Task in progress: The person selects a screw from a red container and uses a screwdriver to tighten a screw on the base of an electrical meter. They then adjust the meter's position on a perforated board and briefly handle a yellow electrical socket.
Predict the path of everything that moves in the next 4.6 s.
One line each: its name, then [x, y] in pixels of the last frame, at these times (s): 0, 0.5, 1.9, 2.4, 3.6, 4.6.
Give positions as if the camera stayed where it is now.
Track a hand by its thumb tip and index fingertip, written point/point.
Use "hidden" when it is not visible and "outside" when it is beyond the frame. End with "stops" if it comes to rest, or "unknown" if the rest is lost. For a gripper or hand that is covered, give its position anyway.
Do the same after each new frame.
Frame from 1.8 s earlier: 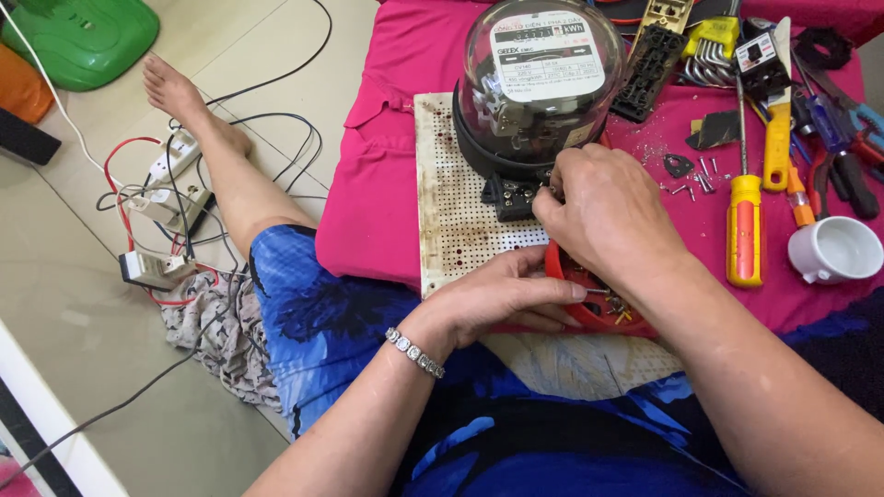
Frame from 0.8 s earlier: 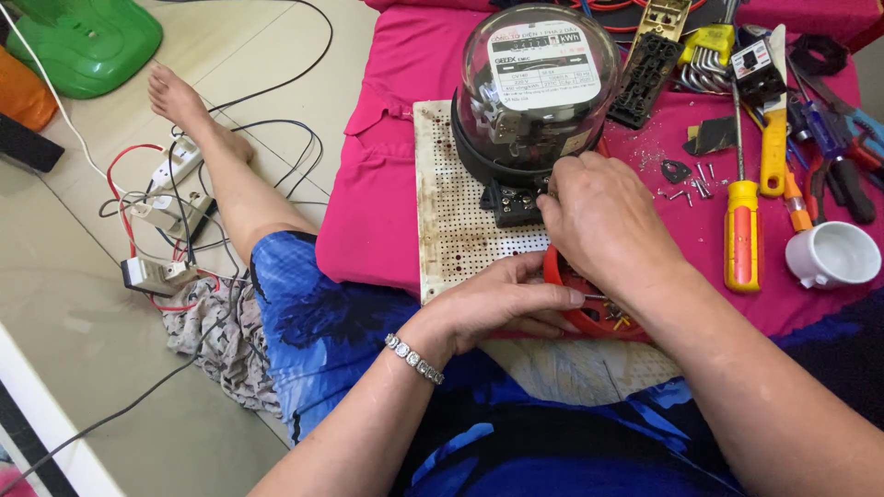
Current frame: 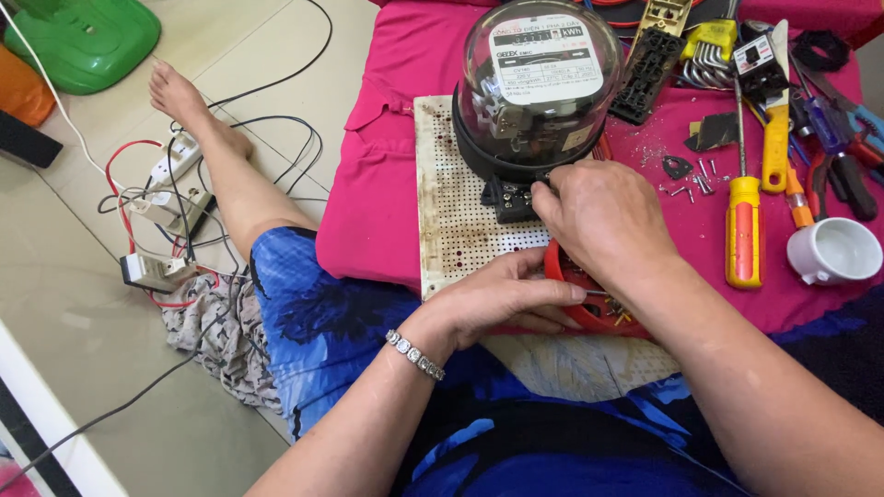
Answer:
red round container of screws: [599, 286] [597, 287] [599, 285] [600, 285] [605, 265] [606, 251]
left hand: [579, 301]/[580, 276] [578, 300]/[579, 275] [580, 301]/[581, 276] [580, 302]/[582, 275] [569, 293]/[578, 277] [568, 282]/[582, 262]
right hand: [537, 187]/[571, 211] [542, 196]/[562, 193] [534, 196]/[570, 210] [536, 188]/[572, 207] [615, 167]/[634, 179] [635, 223]/[628, 222]

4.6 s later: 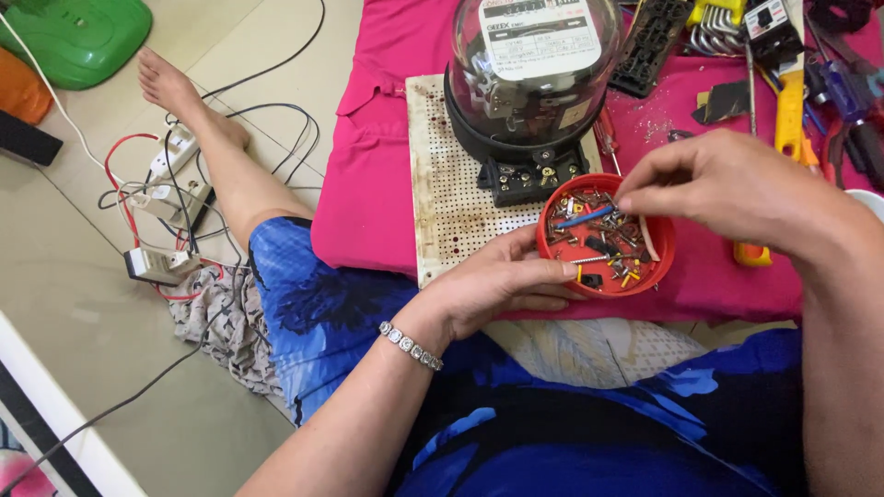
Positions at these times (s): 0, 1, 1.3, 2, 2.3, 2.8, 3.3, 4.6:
red round container of screws: [605, 236] [600, 244] [601, 248] [602, 237] [605, 237] [635, 226] [668, 199] [669, 191]
long silver screw: [591, 260] [589, 192] [595, 163] [617, 182] [606, 245] hidden hidden hidden
left hand: [566, 270]/[581, 248] [563, 276]/[577, 257] [563, 279]/[578, 258] [561, 269]/[576, 252] [563, 269]/[579, 250] [596, 261]/[610, 234] [639, 227]/[637, 218] [531, 196]/[520, 170]
right hand: [636, 205]/[629, 205] [609, 195]/[591, 194] [610, 170]/[590, 158] [630, 166]/[609, 164] [628, 213]/[613, 201] [689, 178]/[679, 174] [709, 158]/[718, 157] [731, 172]/[742, 172]

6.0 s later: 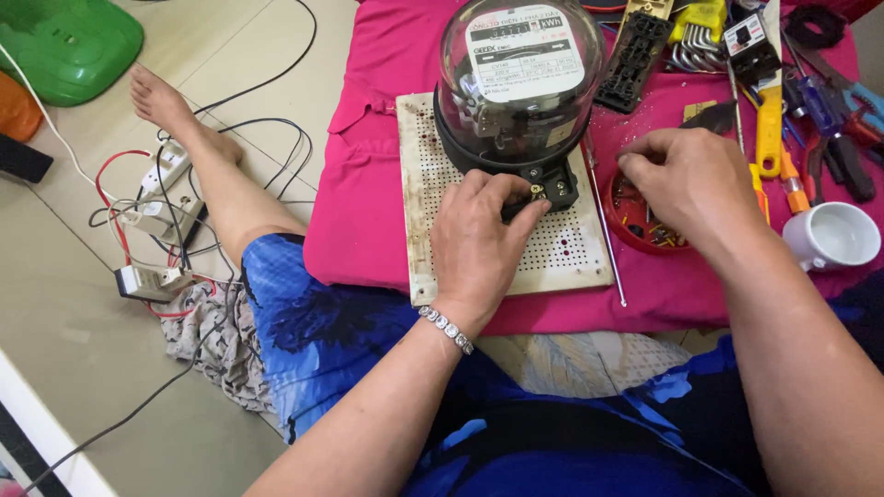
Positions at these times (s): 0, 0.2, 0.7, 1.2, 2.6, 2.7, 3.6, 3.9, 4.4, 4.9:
yellow and red screwdriver: [756, 193] [756, 193] [756, 193] [756, 193] [838, 44] [835, 20] outside outside outside outside
right hand: [632, 160]/[635, 158] [617, 151]/[618, 141] [596, 147]/[618, 153] [611, 140]/[619, 138] [868, 23]/outside [804, 51]/outside outside outside outside outside

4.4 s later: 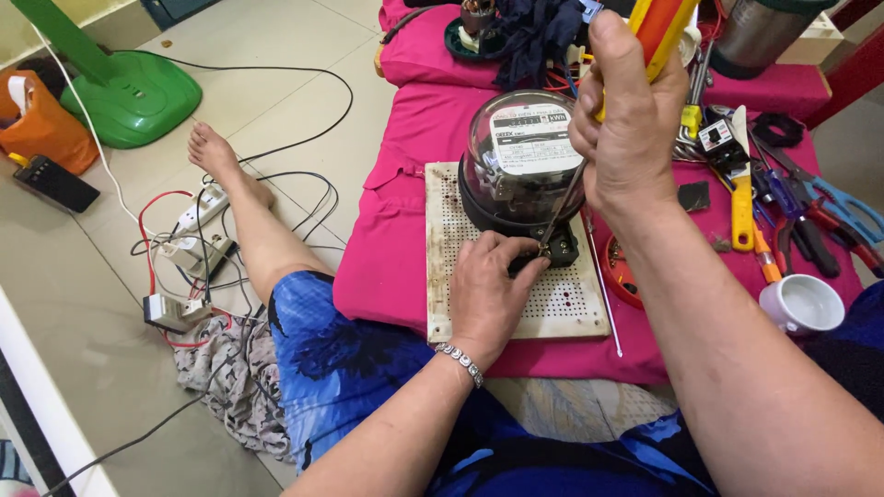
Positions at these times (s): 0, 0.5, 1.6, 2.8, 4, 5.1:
yellow and red screwdriver: [635, 69] [617, 70] [599, 77] [581, 90] [566, 81] [646, 82]
left hand: [542, 262]/[533, 252] [542, 262]/[534, 250] [549, 257]/[535, 235] [544, 253]/[531, 253] [548, 265]/[516, 257] [546, 267]/[513, 259]
right hand: [609, 28]/[607, 53] [593, 30]/[585, 56] [566, 42]/[578, 69] [561, 4]/[566, 21] outside/[550, 23] outside

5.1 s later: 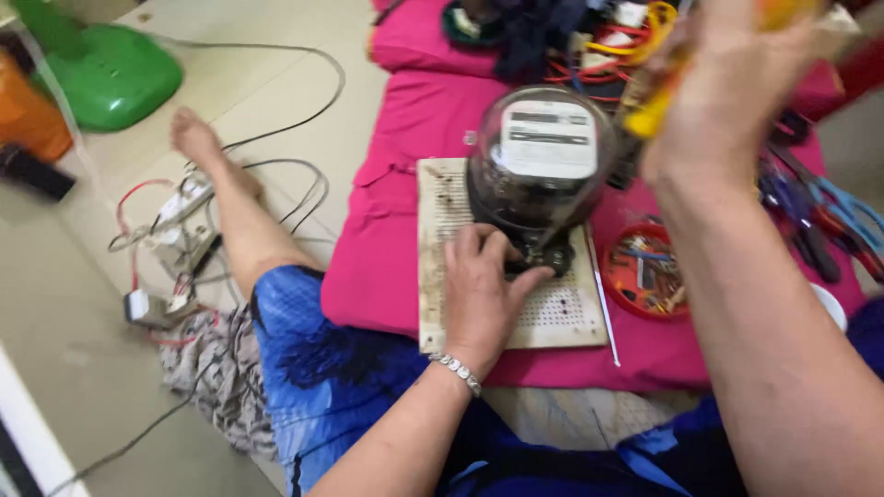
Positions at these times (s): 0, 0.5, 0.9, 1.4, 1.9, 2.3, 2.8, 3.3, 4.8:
yellow and red screwdriver: [670, 90] [585, 65] [642, 57] [570, 75] [565, 81] [613, 62] [599, 78] [585, 67] [614, 71]
right hand: outside [530, 42]/[557, 45] [613, 3]/[623, 22] [513, 77]/[525, 79] [527, 38]/outside outside [560, 18]/[568, 29] outside [566, 21]/outside

